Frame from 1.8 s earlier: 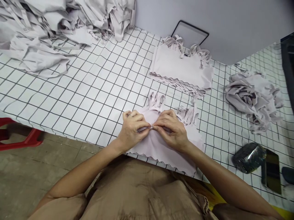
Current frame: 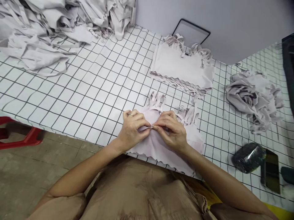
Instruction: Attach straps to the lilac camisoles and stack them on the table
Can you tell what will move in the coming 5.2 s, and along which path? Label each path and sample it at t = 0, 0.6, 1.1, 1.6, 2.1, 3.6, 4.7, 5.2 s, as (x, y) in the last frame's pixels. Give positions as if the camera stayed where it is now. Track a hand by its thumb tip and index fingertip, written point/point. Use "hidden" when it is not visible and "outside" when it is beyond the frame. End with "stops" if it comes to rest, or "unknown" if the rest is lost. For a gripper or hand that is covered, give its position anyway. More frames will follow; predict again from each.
left hand: (149, 126)/(149, 128) (148, 126)/(149, 129) (149, 126)/(150, 129) (149, 126)/(150, 130) (150, 125)/(151, 130) (152, 127)/(151, 129) (136, 141)/(152, 125) (180, 124)/(188, 113)
right hand: (154, 125)/(153, 127) (155, 126)/(152, 128) (156, 127)/(153, 129) (157, 130)/(153, 133) (158, 130)/(154, 133) (156, 124)/(159, 128) (176, 157)/(190, 138) (202, 96)/(206, 98)

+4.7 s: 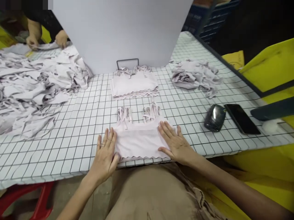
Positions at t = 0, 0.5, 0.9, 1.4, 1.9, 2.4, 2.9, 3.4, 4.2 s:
lilac scalloped camisole: (139, 141) (145, 141) (146, 140) (148, 140) (149, 140) (152, 139) (153, 139) (149, 140) (149, 144)
left hand: (118, 150)/(119, 132) (135, 122)/(137, 113) (151, 100)/(148, 92) (153, 114)/(158, 115) (154, 110)/(155, 112) (158, 104)/(154, 103) (160, 111)/(152, 108) (150, 132)/(147, 132) (150, 132)/(149, 135)
right hand: (158, 148)/(157, 128) (153, 96)/(157, 96) (154, 92)/(156, 94) (161, 103)/(160, 105) (168, 102)/(167, 104) (158, 95)/(164, 102) (154, 113)/(153, 114) (156, 125)/(154, 127) (151, 131)/(150, 134)

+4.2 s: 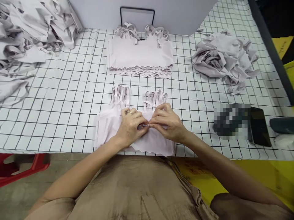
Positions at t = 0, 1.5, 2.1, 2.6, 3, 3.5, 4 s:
right hand: (150, 123)/(148, 127) (150, 123)/(148, 126) (149, 123)/(148, 125) (150, 122)/(148, 125) (150, 122)/(147, 125) (151, 122)/(149, 127) (152, 122)/(155, 129)

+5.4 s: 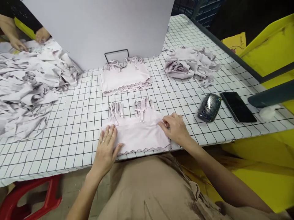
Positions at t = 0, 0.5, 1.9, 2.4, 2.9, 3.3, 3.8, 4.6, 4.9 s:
lilac scalloped camisole: hidden hidden hidden (181, 63) (211, 49) (243, 42) (172, 76) (115, 49) (115, 52)
left hand: (120, 144)/(117, 128) (103, 139)/(98, 127) (113, 146)/(114, 130) unknown
right hand: (160, 123)/(166, 128) (147, 139)/(152, 120) (148, 147)/(148, 126) (172, 65)/(176, 61) outside outside unknown

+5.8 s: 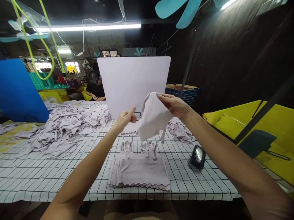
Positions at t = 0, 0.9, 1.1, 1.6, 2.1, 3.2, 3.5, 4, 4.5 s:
lilac scalloped camisole: (153, 116) (158, 117) (158, 118) (144, 116) (133, 113) (137, 117) (137, 107) (138, 135) (139, 160)
left hand: (138, 107)/(138, 117) (152, 109)/(149, 110) (152, 110)/(150, 113) (143, 90)/(140, 95) (137, 91)/(133, 95) (115, 115)/(113, 120) (118, 103)/(115, 103) (119, 135)/(119, 136) (113, 166)/(119, 166)
right hand: (157, 95)/(155, 97) (160, 99)/(157, 99) (161, 100)/(158, 101) (148, 137)/(143, 136) (149, 126)/(144, 122) (155, 101)/(158, 104) (153, 102)/(155, 101) (155, 137)/(158, 138) (165, 165)/(162, 167)

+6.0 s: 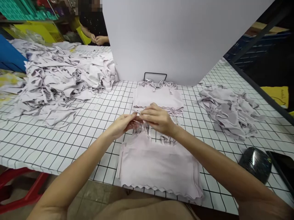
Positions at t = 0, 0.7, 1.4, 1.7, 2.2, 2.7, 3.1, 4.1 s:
lilac scalloped camisole: (158, 166) (165, 184) (156, 170) (156, 170) (153, 171) (152, 170) (153, 172) (154, 164)
left hand: (139, 112)/(141, 121) (152, 152)/(149, 147) (143, 148)/(141, 145) (140, 152)/(137, 149) (141, 152)/(139, 153) (140, 152)/(139, 154) (139, 152)/(139, 155) (144, 172)/(140, 148)
right hand: (143, 118)/(138, 119) (154, 145)/(143, 139) (147, 145)/(145, 147) (145, 146)/(143, 149) (141, 150)/(140, 154) (143, 149)/(142, 154) (140, 151)/(142, 157) (159, 191)/(163, 159)

